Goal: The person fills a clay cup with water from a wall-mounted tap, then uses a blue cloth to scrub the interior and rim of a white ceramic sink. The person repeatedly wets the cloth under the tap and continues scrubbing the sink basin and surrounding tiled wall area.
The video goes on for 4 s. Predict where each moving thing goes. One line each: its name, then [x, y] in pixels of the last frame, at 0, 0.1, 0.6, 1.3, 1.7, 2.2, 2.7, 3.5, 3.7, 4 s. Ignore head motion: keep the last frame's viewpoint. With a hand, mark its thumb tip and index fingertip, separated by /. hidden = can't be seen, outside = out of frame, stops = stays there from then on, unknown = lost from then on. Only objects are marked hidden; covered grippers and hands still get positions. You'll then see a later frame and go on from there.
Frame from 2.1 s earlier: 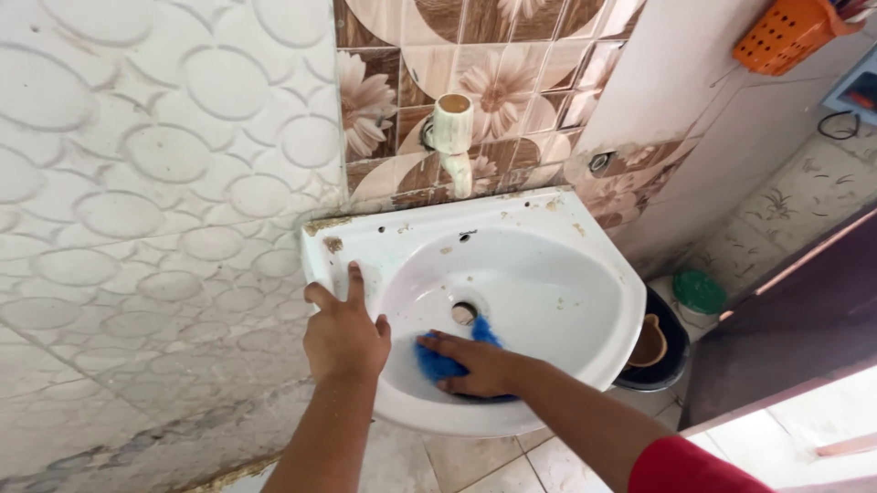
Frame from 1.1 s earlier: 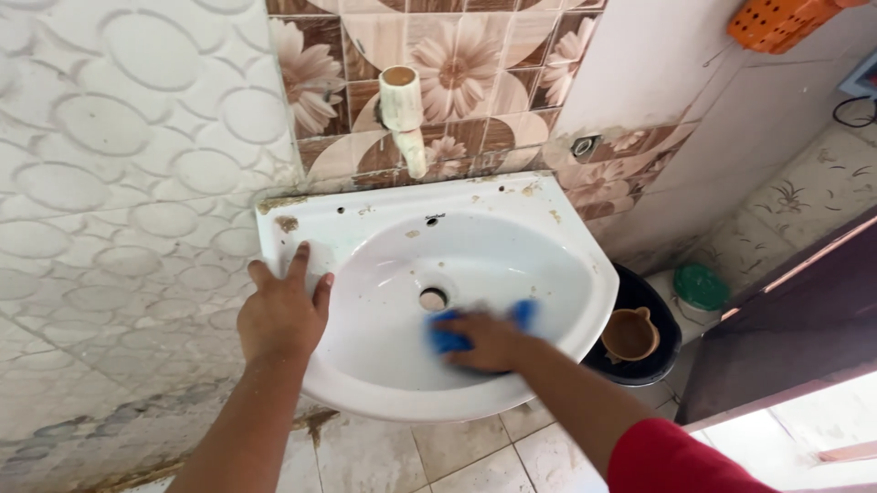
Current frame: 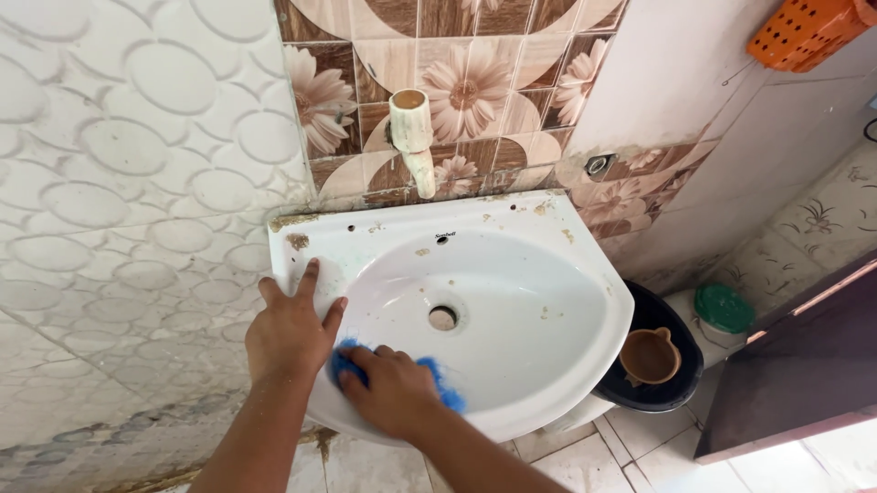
blue mesh scrubbing cloth: [391, 373] [448, 386] [446, 336] [448, 319] [453, 324] [456, 332] [401, 338] [428, 333] [402, 375] [421, 336]
right hand: [357, 386]/[360, 364] [432, 406]/[418, 380] [423, 361]/[419, 355] [447, 354]/[430, 327] [431, 354]/[426, 319] [412, 343]/[425, 309] [396, 375]/[382, 333] [416, 377]/[399, 336] [413, 389]/[372, 345] [426, 303]/[396, 281]

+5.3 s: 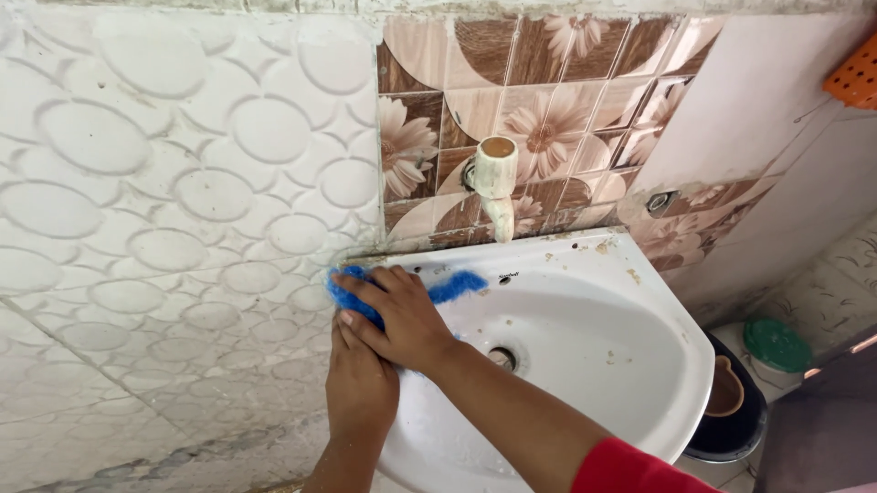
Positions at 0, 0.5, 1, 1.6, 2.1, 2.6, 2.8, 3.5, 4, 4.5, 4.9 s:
blue mesh scrubbing cloth: [373, 292] [372, 272] [390, 270] [420, 269] [419, 269] [424, 285] [497, 270] [428, 340] [424, 320] [519, 298] [496, 292]
left hand: [376, 338]/[344, 309] [372, 333]/[338, 298] [371, 308]/[344, 271] [363, 318]/[340, 272] [367, 318]/[342, 272] [368, 311]/[344, 268] [366, 317]/[340, 273] [370, 302]/[344, 269] [371, 299]/[345, 270] [366, 314]/[342, 268] [366, 314]/[341, 267]
right hand: [350, 319]/[341, 277] [345, 297]/[331, 275] [374, 288]/[365, 269] [391, 280]/[384, 263] [399, 283]/[386, 265] [387, 283]/[378, 267] [481, 264]/[475, 251] [401, 361]/[387, 349] [382, 326]/[385, 324] [497, 297]/[489, 279] [482, 308]/[459, 285]

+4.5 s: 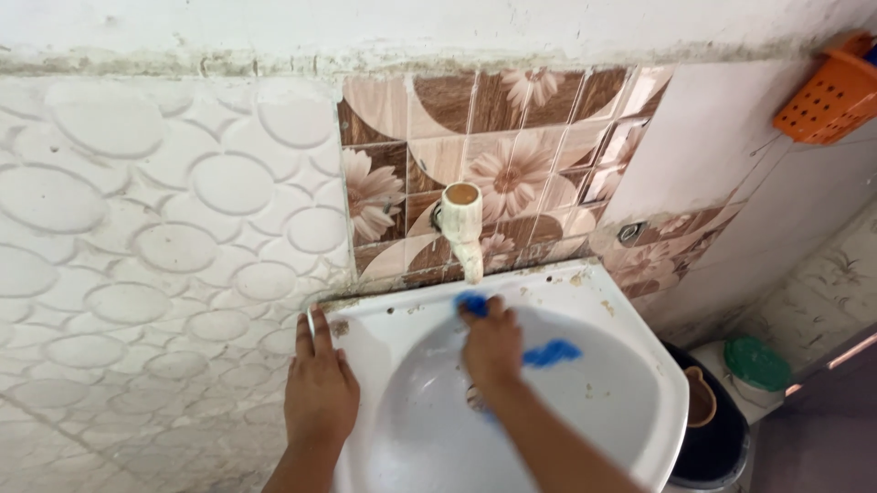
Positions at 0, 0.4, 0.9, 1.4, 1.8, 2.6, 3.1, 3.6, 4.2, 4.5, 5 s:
blue mesh scrubbing cloth: [493, 326] [469, 322] [413, 330] [510, 306] [473, 303] [440, 301] [384, 345] [367, 374] [353, 354] [418, 365] [411, 379]
left hand: [338, 352]/[312, 306] [337, 352]/[311, 305] [339, 356]/[313, 305] [339, 350]/[314, 302] [338, 355]/[314, 304] [340, 354]/[315, 307] [342, 352]/[313, 308] [321, 342]/[310, 310] [305, 349]/[316, 332] [351, 403]/[305, 326] [347, 386]/[312, 323]
right hand: [471, 327]/[463, 308] [456, 339]/[433, 316] [407, 349]/[381, 324] [498, 286]/[506, 264] [458, 294]/[469, 279] [429, 296]/[428, 279] [350, 355]/[342, 336] [355, 391]/[343, 363] [351, 299]/[362, 281] [423, 290]/[422, 294] [416, 303]/[438, 310]

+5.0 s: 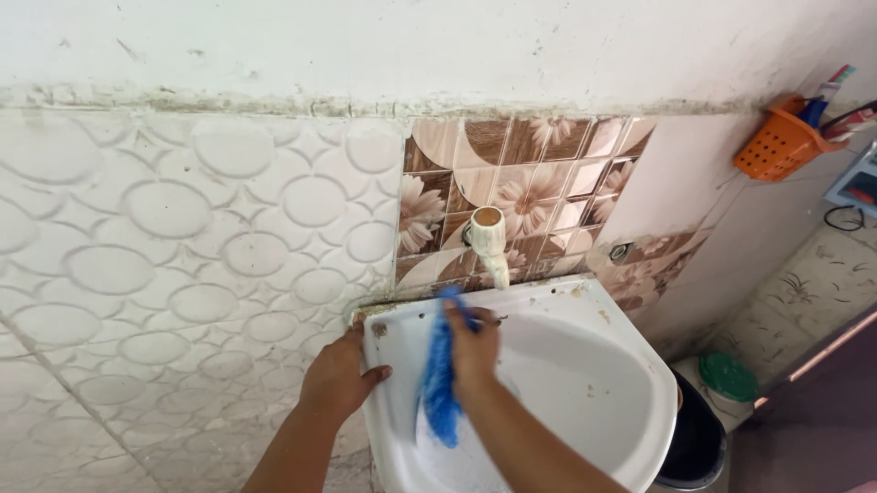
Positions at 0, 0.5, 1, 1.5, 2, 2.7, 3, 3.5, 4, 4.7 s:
blue mesh scrubbing cloth: [441, 370] [402, 322] [407, 349] [413, 391] [409, 327] [419, 416] [469, 478] outside [648, 492] [500, 479]
left hand: [388, 375]/[355, 321] [301, 374]/[304, 381] [317, 376]/[327, 359] [325, 374]/[329, 348] [323, 394]/[318, 371] [339, 421]/[318, 384] [404, 439]/[403, 419] [421, 471]/[430, 449] [414, 470]/[429, 459] [441, 464]/[439, 464]
right hand: [448, 304]/[462, 312] [344, 380]/[343, 360] [350, 420]/[351, 395] [362, 487]/[365, 439] [342, 384]/[351, 358] [364, 492]/[360, 456] outside outside outside [462, 488]/[477, 459]

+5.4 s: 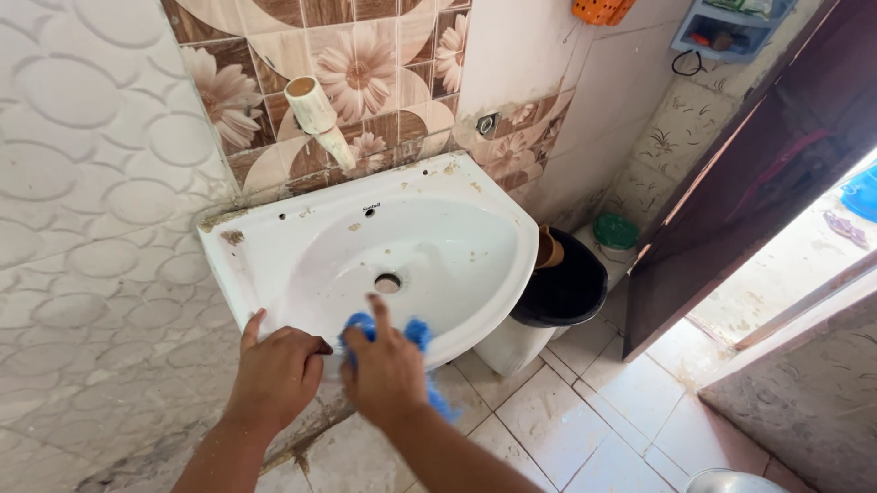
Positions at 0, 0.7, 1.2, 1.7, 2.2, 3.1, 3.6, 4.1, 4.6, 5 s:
blue mesh scrubbing cloth: [388, 349] [428, 358] [487, 304] [398, 354] [472, 312] [500, 280] [418, 346] [482, 322] [484, 307] [475, 321]
left hand: [313, 352]/[326, 356] [329, 345]/[323, 364] [322, 345]/[318, 360] [328, 344]/[321, 358] [325, 340]/[316, 363] [322, 345]/[316, 358] [323, 344]/[316, 360] [317, 347]/[316, 360] [320, 347]/[317, 358] [331, 349]/[327, 371]
right hand: [356, 361]/[354, 338] [384, 363]/[390, 341] [470, 336]/[454, 307] [369, 398]/[361, 358] [449, 365]/[437, 314] [500, 331]/[477, 292] [383, 393]/[386, 350] [443, 349]/[447, 324] [465, 345]/[464, 311] [429, 342]/[439, 325]

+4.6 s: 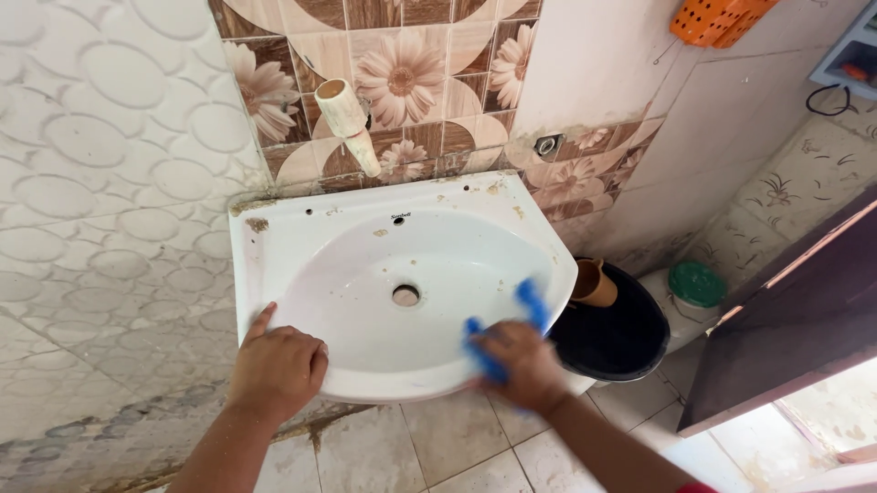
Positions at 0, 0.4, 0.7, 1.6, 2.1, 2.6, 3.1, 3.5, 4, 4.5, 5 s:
blue mesh scrubbing cloth: [502, 338] [487, 352] [447, 354] [537, 331] [568, 301] [576, 289] [565, 269] [557, 329] [561, 261] [570, 267] [581, 274]
left hand: [321, 345]/[320, 354] [333, 350]/[328, 369] [335, 343]/[327, 358] [503, 349]/[484, 353] [539, 351]/[530, 303] [535, 352]/[532, 288] [536, 352]/[536, 287] [530, 346]/[530, 293] [539, 351]/[534, 288] [553, 321]/[531, 287] [520, 255]/[519, 212]
right hand: [471, 376]/[478, 338] [432, 364]/[448, 348] [399, 403]/[415, 356] [525, 336]/[522, 316] [563, 292]/[575, 273] [563, 267]/[576, 267] [546, 276]/[569, 266] [545, 294]/[557, 310] [539, 278]/[566, 255] stops

